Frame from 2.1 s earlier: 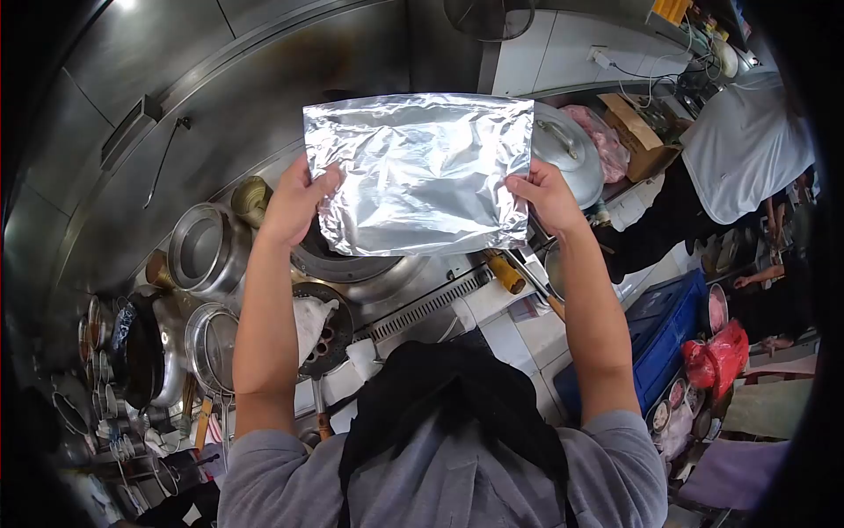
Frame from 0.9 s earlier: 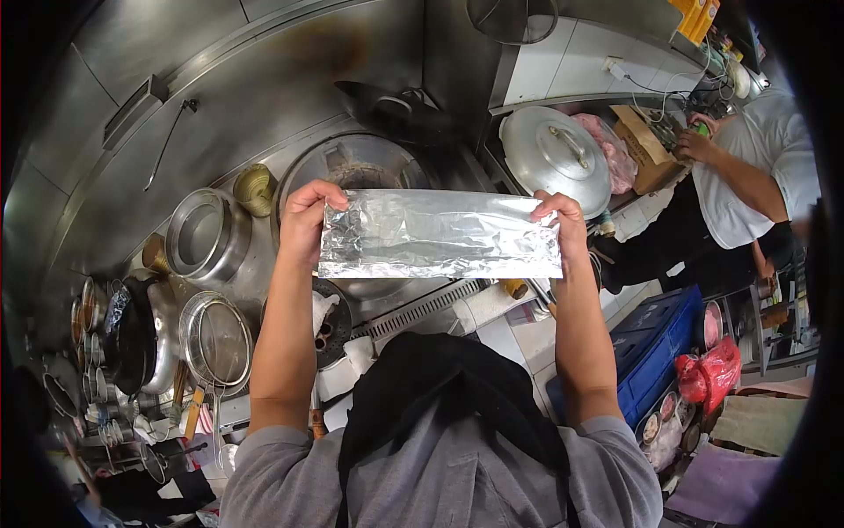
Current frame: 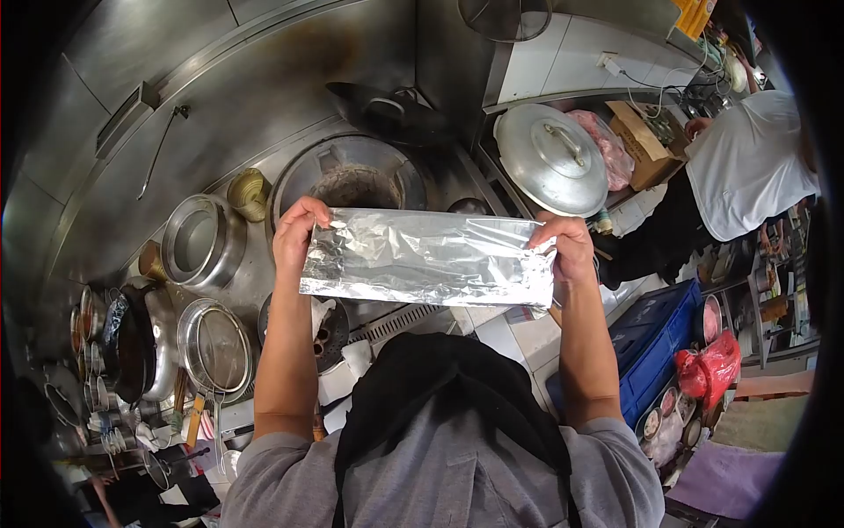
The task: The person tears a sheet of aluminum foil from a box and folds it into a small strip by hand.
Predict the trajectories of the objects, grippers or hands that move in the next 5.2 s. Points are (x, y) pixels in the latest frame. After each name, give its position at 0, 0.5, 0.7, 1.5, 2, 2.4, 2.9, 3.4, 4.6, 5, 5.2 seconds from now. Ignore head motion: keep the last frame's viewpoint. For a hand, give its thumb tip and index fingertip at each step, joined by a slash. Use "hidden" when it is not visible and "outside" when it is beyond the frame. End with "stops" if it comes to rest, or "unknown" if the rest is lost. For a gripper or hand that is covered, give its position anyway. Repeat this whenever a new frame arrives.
silver aluminum foil sheet: (429, 257) (434, 256) (427, 238) (443, 245) (451, 267) (493, 263) (440, 254) (457, 225) (471, 260) (468, 275) (464, 274)
left hand: (312, 219)/(322, 217) (342, 213)/(340, 193) (333, 211)/(331, 200) (353, 210)/(351, 202) (444, 247)/(431, 243) (381, 225)/(371, 213) (408, 239)/(401, 237) (447, 222)/(449, 218) (389, 246)/(388, 242) (388, 274)/(389, 260) (381, 277)/(382, 263)
right hand: (548, 241)/(535, 240) (549, 252)/(533, 249) (554, 254)/(539, 236) (456, 229)/(471, 223) (473, 245)/(483, 246) (509, 246)/(518, 247) (580, 239)/(577, 237) (472, 296)/(479, 250) (542, 276)/(538, 271) stops

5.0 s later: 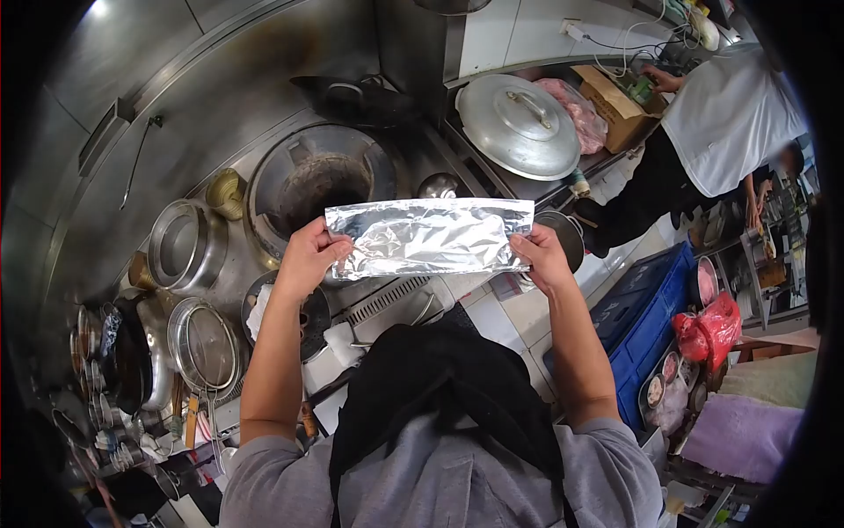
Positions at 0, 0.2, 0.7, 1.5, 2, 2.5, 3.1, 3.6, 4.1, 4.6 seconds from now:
silver aluminum foil sheet: (429, 238) (424, 236) (407, 246) (421, 251) (421, 244) (420, 236) (425, 231) (433, 227) (454, 243) (466, 241)
left hand: (347, 243)/(347, 229) (341, 246)/(342, 234) (313, 247)/(313, 242) (312, 242)/(316, 247) (311, 238)/(317, 237) (328, 228)/(327, 213) (349, 215)/(346, 210) (402, 219)/(404, 189) (448, 229)/(443, 226) (371, 214)/(364, 204)
right hand: (512, 239)/(506, 234) (505, 233)/(503, 233) (496, 228)/(491, 229) (528, 247)/(530, 254) (536, 240)/(529, 252) (511, 233)/(505, 209) (451, 237)/(457, 226) (451, 227)/(458, 225) (467, 236)/(468, 233) (482, 231)/(487, 234)

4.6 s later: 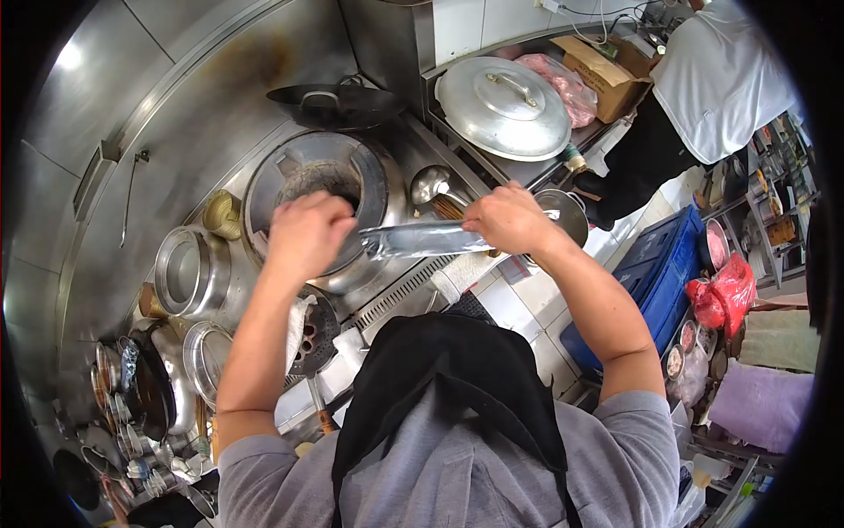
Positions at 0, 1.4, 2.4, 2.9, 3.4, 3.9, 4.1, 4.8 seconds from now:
silver aluminum foil sheet: (455, 238) (398, 221) (398, 234) (395, 234) (398, 226) (398, 221) (400, 223) (388, 241)
left hand: (353, 225)/(345, 215) (321, 227)/(321, 220) (305, 249)/(302, 240) (292, 254)/(295, 249) (285, 249)/(298, 239) (302, 239)/(312, 218) (319, 226)/(322, 222) (349, 228)/(344, 225)
right hand: (471, 226)/(476, 227) (487, 208)/(492, 208) (500, 213)/(505, 205) (517, 216)/(515, 217) (508, 203)/(505, 210) (495, 208)/(492, 183) (490, 220)/(480, 191) (430, 248)/(434, 241)

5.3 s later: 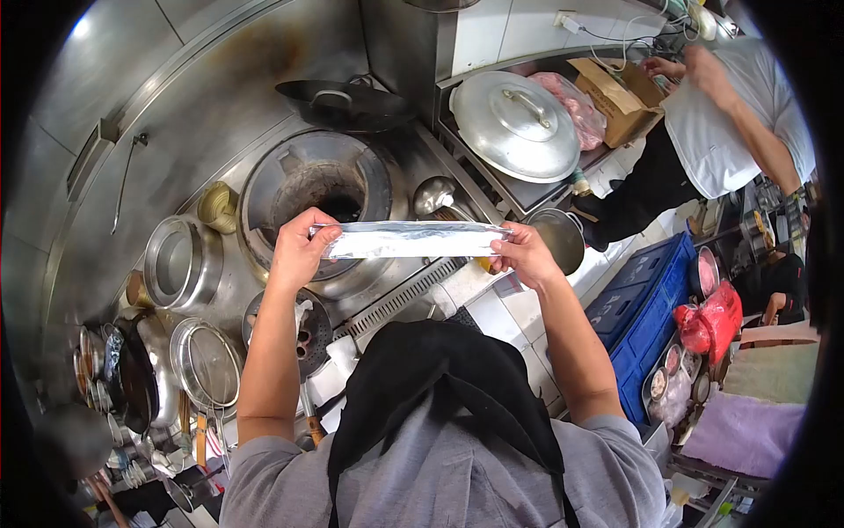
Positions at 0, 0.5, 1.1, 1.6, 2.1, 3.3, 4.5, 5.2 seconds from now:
silver aluminum foil sheet: (414, 240) (426, 227) (440, 179) (446, 200) (455, 216) (456, 191) (484, 72) (475, 100)
left hand: (338, 230)/(333, 229) (353, 226)/(353, 220) (327, 190)/(328, 177) (297, 207)/(297, 197) (301, 227)/(304, 232) (324, 211)/(306, 217) (303, 95)/(289, 94) (468, 97)/(449, 108)
right hand: (490, 242)/(492, 242) (506, 228)/(509, 230) (556, 182)/(554, 172) (600, 197)/(597, 203) (591, 216)/(585, 225) (557, 193)/(578, 197) (630, 99)/(630, 112) (594, 115)/(598, 121)

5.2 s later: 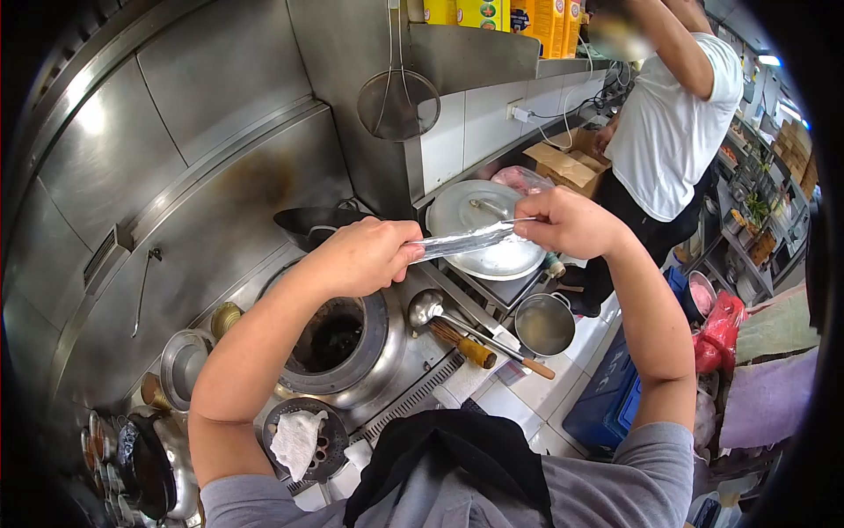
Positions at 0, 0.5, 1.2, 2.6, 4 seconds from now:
silver aluminum foil sheet: (429, 248) (428, 258) (409, 282) (480, 269) (419, 290)
left hand: (422, 250)/(411, 257) (417, 256)/(404, 257) (397, 281)/(388, 280) (306, 283)/(300, 286) (367, 295)/(361, 292)
right hand: (521, 233)/(528, 234) (437, 264)/(445, 257) (416, 282)/(423, 261) (503, 266)/(512, 265) (481, 294)/(492, 300)

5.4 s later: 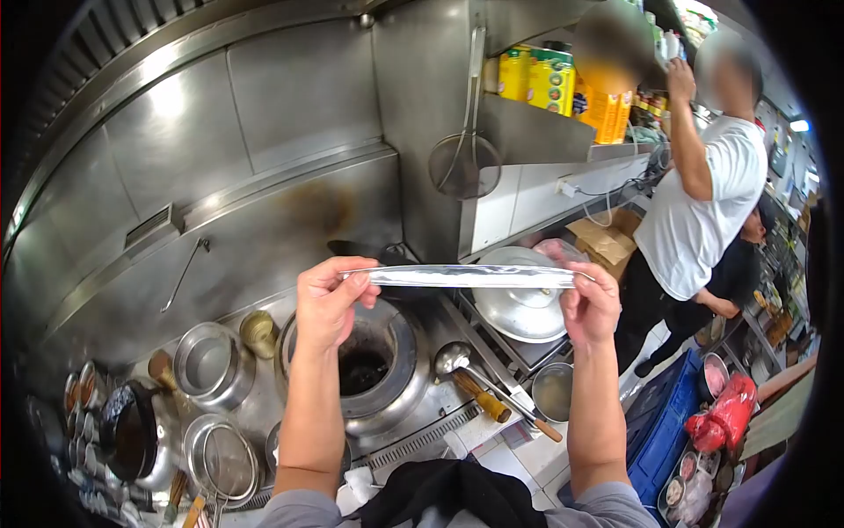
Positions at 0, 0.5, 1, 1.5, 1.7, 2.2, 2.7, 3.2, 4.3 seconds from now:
silver aluminum foil sheet: (471, 276) (467, 312) (487, 329) (485, 331) (484, 307) (478, 331) (475, 325) (468, 324) (447, 333)
left hand: (363, 276)/(368, 263) (348, 309)/(357, 300) (352, 319)/(357, 322) (383, 323)/(386, 319) (372, 303)/(368, 302) (379, 341)/(377, 336) (431, 334)/(430, 327) (446, 332)/(441, 325) (426, 340)/(417, 338)
right hand: (580, 279)/(571, 264) (597, 327)/(586, 332) (600, 346)/(587, 349) (583, 331)/(576, 326) (585, 314)/(583, 308) (571, 326)/(574, 326) (574, 320)/(576, 319) (554, 317)/(557, 316) (485, 338)/(493, 336)

